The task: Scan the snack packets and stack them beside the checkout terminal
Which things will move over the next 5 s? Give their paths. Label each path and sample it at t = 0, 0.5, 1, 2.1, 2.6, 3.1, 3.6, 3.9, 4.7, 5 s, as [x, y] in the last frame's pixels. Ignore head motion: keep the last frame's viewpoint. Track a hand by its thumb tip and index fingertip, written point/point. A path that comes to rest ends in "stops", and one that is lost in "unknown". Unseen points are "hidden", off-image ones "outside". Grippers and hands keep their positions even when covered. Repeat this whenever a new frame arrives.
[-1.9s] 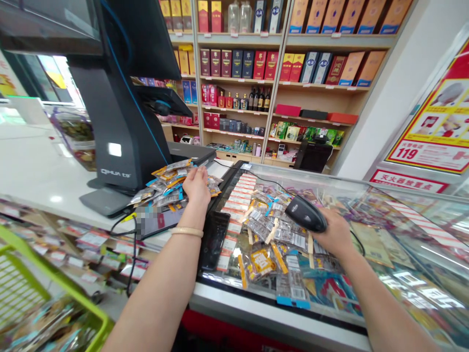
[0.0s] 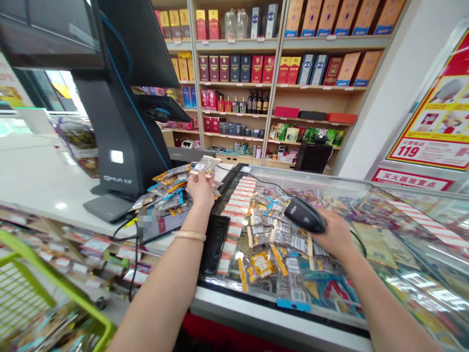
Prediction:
black barcode scanner: [306, 215] [306, 214] [307, 212] [293, 219] [295, 219] [300, 216] [306, 214] stops
beige-edged snack packet: hidden hidden [261, 209] [270, 195] [268, 194] [187, 171] hidden hidden hidden hidden
left hand: [203, 167]/[201, 173] [218, 172]/[215, 168] [262, 223]/[256, 208] [266, 197]/[256, 199] [263, 196]/[255, 198] [197, 166]/[195, 167] [259, 205]/[258, 197] [273, 220]/[283, 203] [260, 205]/[267, 188] [260, 206]/[269, 190]
right hand: [308, 225]/[305, 215] [310, 225]/[306, 214] [311, 223]/[306, 211] [301, 230]/[296, 219] [301, 229]/[296, 218] [306, 227]/[302, 218] [309, 224]/[304, 213] [307, 223]/[305, 212] stops

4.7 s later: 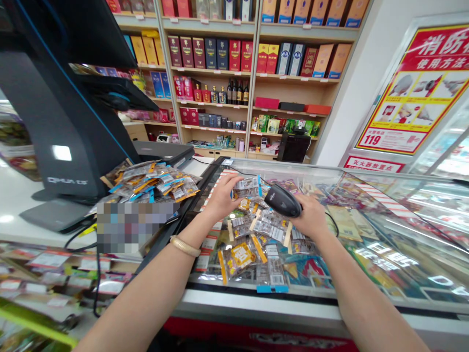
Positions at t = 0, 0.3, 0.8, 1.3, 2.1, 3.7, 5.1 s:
black barcode scanner: [283, 201] [283, 200] [284, 200] [284, 199] [281, 200] [277, 206] [269, 213]
blue-edged snack packet: [249, 187] [251, 189] [194, 156] [155, 167] hidden hidden hidden
yellow snack packet: [240, 255] [240, 255] [240, 255] [240, 255] [236, 234] [131, 165] hidden
beige-edged snack packet: [241, 226] [241, 226] [241, 226] [241, 226] [241, 226] [241, 226] [231, 208]
left hand: [240, 198]/[245, 180] [240, 199]/[248, 183] [196, 166]/[187, 155] [191, 177]/[183, 165] [224, 234]/[225, 241] [143, 150]/[141, 160] [215, 214]/[224, 198]
right hand: [281, 211]/[284, 199] [283, 210]/[283, 198] [287, 211]/[286, 201] [287, 209]/[285, 198] [282, 211]/[282, 200] [283, 217]/[278, 206] [274, 223]/[271, 213]

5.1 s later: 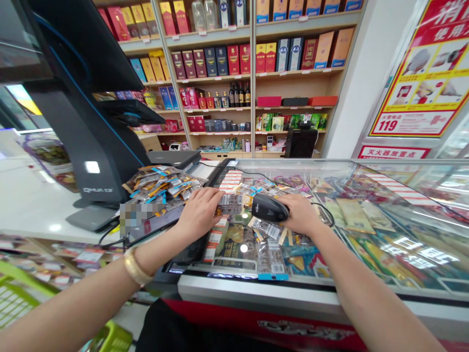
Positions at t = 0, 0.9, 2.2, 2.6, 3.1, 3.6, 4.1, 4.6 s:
black barcode scanner: [270, 208] [276, 205] [278, 199] [277, 200] [276, 201] [273, 205] [278, 203] [280, 201]
beige-edged snack packet: [232, 204] [143, 173] hidden hidden hidden hidden hidden hidden
orange-edged snack packet: [242, 200] [242, 200] [244, 200] [245, 200] [234, 195] [239, 196] [160, 168] hidden
left hand: [219, 211]/[225, 196] [154, 160]/[145, 162] [232, 205]/[237, 200] [237, 209]/[246, 199] [228, 194]/[231, 197] [233, 195]/[227, 205] [159, 163]/[160, 167] unknown
right hand: [275, 217]/[272, 208] [281, 213]/[276, 203] [281, 210]/[278, 199] [281, 210]/[278, 199] [280, 211]/[276, 201] [281, 213]/[275, 205] [281, 211]/[278, 202] [281, 210]/[279, 199]

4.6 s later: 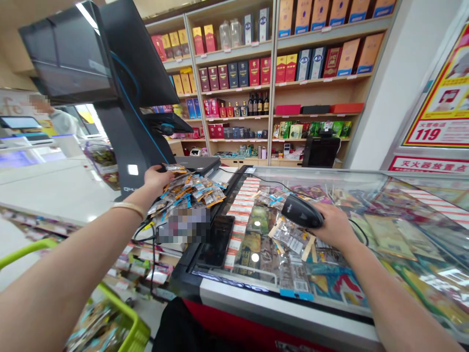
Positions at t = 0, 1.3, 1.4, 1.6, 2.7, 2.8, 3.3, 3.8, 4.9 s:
black barcode scanner: [303, 212] [299, 211] [295, 215] [289, 222] [295, 220] [296, 220] [297, 219] [297, 219] [300, 212]
beige-edged snack packet: [291, 238] [268, 228] [264, 219] [261, 210] [168, 170] [168, 178] [168, 210] [166, 219] hidden
beige-edged snack packet: hidden hidden hidden hidden [284, 241] [284, 241] [284, 241] [284, 241] [276, 234]
right hand: [304, 222]/[301, 210] [303, 222]/[299, 212] [302, 225]/[296, 216] [297, 232]/[294, 226] [302, 228]/[293, 218] [302, 228]/[294, 219] [303, 228]/[295, 220] [303, 227]/[295, 218] [300, 223]/[299, 212]

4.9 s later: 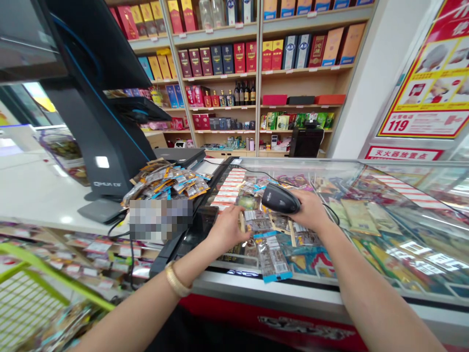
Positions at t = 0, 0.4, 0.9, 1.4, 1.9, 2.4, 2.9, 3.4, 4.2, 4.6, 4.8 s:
black barcode scanner: [281, 199] [274, 208] [276, 208] [278, 207] [276, 204] [277, 203] [270, 212] [272, 211] [290, 192] [285, 195] [284, 195]
beige-edged snack packet: [257, 222] [233, 214] [199, 211] [177, 208] [177, 209] [177, 209] [177, 209] [177, 209] hidden hidden hidden
blue-edged snack packet: [272, 256] [272, 256] [272, 256] [272, 256] [272, 256] [273, 255] [230, 220] [216, 214] [180, 202] stops
left hand: [248, 232]/[247, 214] [223, 227]/[224, 207] [193, 224]/[183, 209] [178, 217]/[158, 204] [197, 231]/[190, 210] [272, 274]/[276, 230] [225, 220]/[216, 209] [210, 216]/[198, 208] [225, 198]/[227, 188] [244, 194]/[251, 177] [243, 195]/[251, 181]
right hand: [281, 210]/[280, 200] [282, 216]/[278, 212] [283, 216]/[277, 211] [284, 215]/[276, 208] [281, 214]/[278, 206] [283, 212]/[278, 202] [279, 220]/[275, 215] [278, 220]/[275, 216] [293, 203]/[290, 195] [291, 205]/[285, 194] [290, 206]/[284, 195]

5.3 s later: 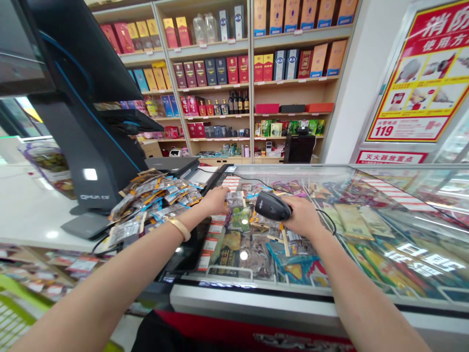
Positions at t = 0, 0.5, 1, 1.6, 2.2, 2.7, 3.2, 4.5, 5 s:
black barcode scanner: [273, 206] [270, 208] [272, 208] [279, 200] [278, 201] [279, 201] [264, 217] [277, 203] [278, 202]
blue-edged snack packet: [236, 199] [236, 208] [177, 201] [172, 212] [172, 212] [172, 212] [172, 212] hidden hidden
orange-edged snack packet: [264, 221] [264, 221] [264, 221] [264, 221] [270, 220] [243, 216] [230, 219] [168, 214] [168, 214]
left hand: [227, 211]/[230, 195] [225, 219]/[233, 200] [178, 213]/[172, 201] [199, 215]/[198, 201] [270, 232]/[274, 209] [243, 230]/[244, 209] [227, 232]/[227, 213] [238, 230]/[240, 217] [266, 225]/[254, 205]
right hand: [281, 217]/[275, 207] [279, 218]/[273, 210] [280, 217]/[274, 208] [286, 212]/[280, 201] [285, 211]/[280, 200] [284, 211]/[280, 200] [275, 225]/[270, 222] [283, 213]/[278, 203] [284, 212]/[280, 202]

